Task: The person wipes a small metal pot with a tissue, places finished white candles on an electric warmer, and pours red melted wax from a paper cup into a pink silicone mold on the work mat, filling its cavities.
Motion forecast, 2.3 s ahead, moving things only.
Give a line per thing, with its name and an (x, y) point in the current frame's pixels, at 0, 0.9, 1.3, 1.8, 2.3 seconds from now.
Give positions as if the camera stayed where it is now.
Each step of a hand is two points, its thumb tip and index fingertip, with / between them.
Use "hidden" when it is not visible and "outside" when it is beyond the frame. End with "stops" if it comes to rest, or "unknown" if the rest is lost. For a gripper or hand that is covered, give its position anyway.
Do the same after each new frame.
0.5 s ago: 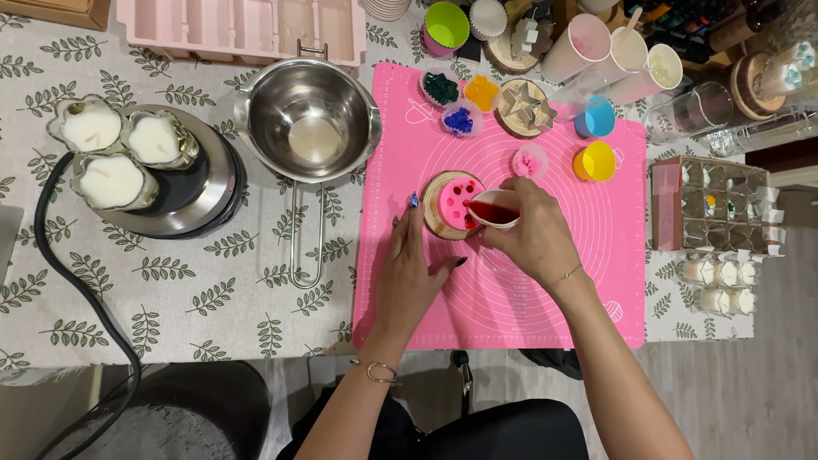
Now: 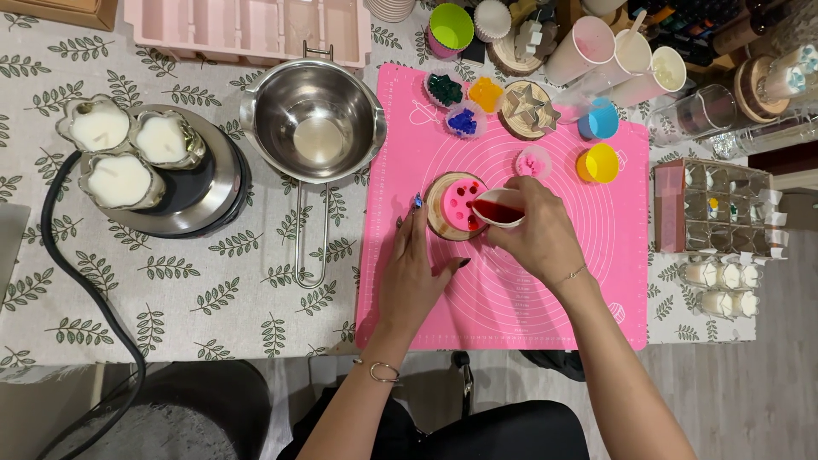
paper cup of red wax: (500, 208) (530, 194) (560, 195) (592, 244) (576, 264)
right hand: (489, 233)/(506, 193) (514, 215)/(540, 169) (549, 217)/(577, 165) (573, 259)/(618, 226) (562, 282)/(602, 247)

